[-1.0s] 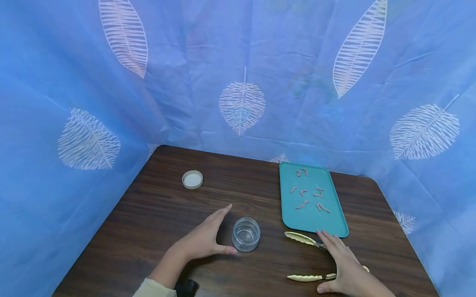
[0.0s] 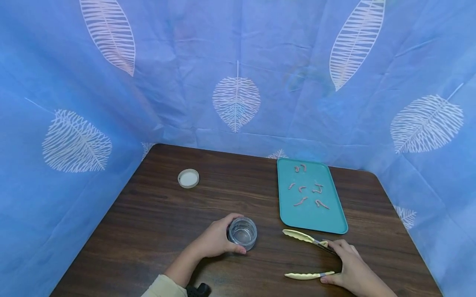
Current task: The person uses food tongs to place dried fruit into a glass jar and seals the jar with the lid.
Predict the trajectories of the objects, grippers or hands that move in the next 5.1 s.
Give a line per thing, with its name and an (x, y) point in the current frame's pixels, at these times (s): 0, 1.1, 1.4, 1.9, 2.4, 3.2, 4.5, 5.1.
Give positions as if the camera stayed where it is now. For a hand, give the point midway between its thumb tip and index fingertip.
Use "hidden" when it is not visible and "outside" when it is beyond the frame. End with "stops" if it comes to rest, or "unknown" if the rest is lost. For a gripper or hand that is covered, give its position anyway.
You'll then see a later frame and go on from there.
yellow-tipped food tongs: (323, 259) (344, 230) (344, 225) (346, 222) (347, 223) (345, 223) (296, 233) (288, 242)
hook-shaped dried fruit strip: (321, 204) (321, 204) (321, 204) (321, 204) (316, 202) (311, 201) (257, 216) (245, 227)
right hand: (328, 261) (357, 232) (357, 227) (357, 226) (358, 224) (354, 226) (306, 238) (295, 246)

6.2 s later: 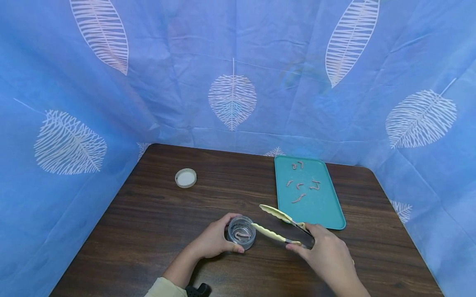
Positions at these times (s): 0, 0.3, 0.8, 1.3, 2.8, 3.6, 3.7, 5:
yellow-tipped food tongs: (292, 233) (302, 228) (315, 220) (323, 216) (322, 214) (322, 217) (320, 218) (284, 237)
long dried fruit strip: (299, 199) (299, 199) (299, 199) (299, 199) (299, 199) (299, 199) (297, 200) (252, 220)
right hand: (301, 236) (310, 231) (323, 224) (332, 221) (331, 219) (330, 222) (328, 223) (292, 240)

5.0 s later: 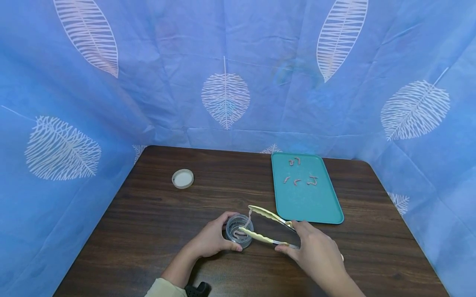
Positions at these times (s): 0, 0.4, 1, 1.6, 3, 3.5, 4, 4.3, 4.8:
yellow-tipped food tongs: (281, 233) (278, 238) (277, 237) (292, 222) (331, 202) (328, 201) (330, 200) stops
long dried fruit strip: (248, 218) (244, 221) (244, 232) stops
right hand: (289, 237) (284, 240) (285, 238) (302, 225) (340, 203) (337, 201) (338, 203) stops

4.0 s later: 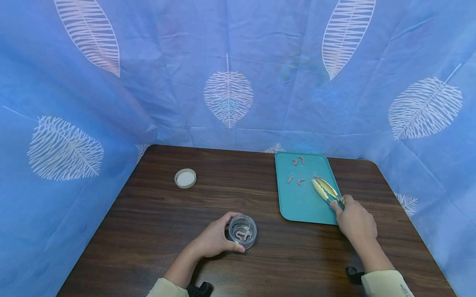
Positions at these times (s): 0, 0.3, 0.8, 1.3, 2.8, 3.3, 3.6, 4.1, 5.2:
yellow-tipped food tongs: (335, 200) (335, 201) (338, 201) (332, 208) (279, 242) (274, 245) (277, 240) (296, 226) (319, 199)
bent dried fruit strip: (318, 184) (318, 184) (320, 183) (311, 188) (246, 221) (243, 228) hidden hidden hidden
right hand: (343, 204) (343, 206) (345, 206) (340, 211) (287, 248) (282, 249) (286, 241) (305, 226) (329, 200)

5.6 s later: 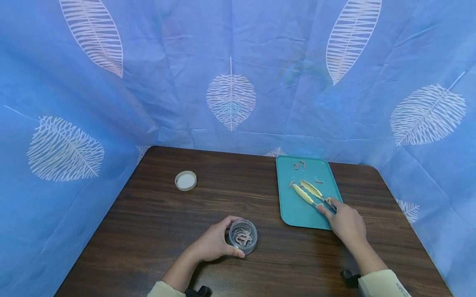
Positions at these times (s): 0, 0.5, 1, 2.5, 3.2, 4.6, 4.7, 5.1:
yellow-tipped food tongs: (320, 202) (320, 203) (316, 208) (276, 248) (292, 233) (338, 200) stops
curved dried fruit strip: (301, 186) (301, 186) (291, 188) (244, 233) hidden hidden hidden hidden
right hand: (330, 203) (331, 204) (324, 209) (285, 252) (304, 235) (348, 201) stops

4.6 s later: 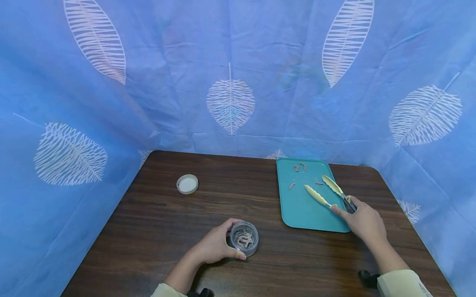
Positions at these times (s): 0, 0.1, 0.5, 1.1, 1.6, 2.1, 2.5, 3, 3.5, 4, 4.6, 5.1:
yellow-tipped food tongs: (338, 201) (338, 201) (339, 200) (340, 201) (336, 204) (319, 212) (295, 225) (282, 238) (278, 243) (281, 238) (309, 209) (315, 199)
short dried fruit strip: (319, 183) (319, 183) (319, 183) (318, 183) (312, 186) (291, 193) (264, 206) (247, 222) hidden hidden hidden hidden
right hand: (348, 202) (348, 201) (350, 200) (349, 201) (345, 204) (328, 213) (307, 227) (293, 242) (287, 243) (292, 238) (320, 210) (324, 201)

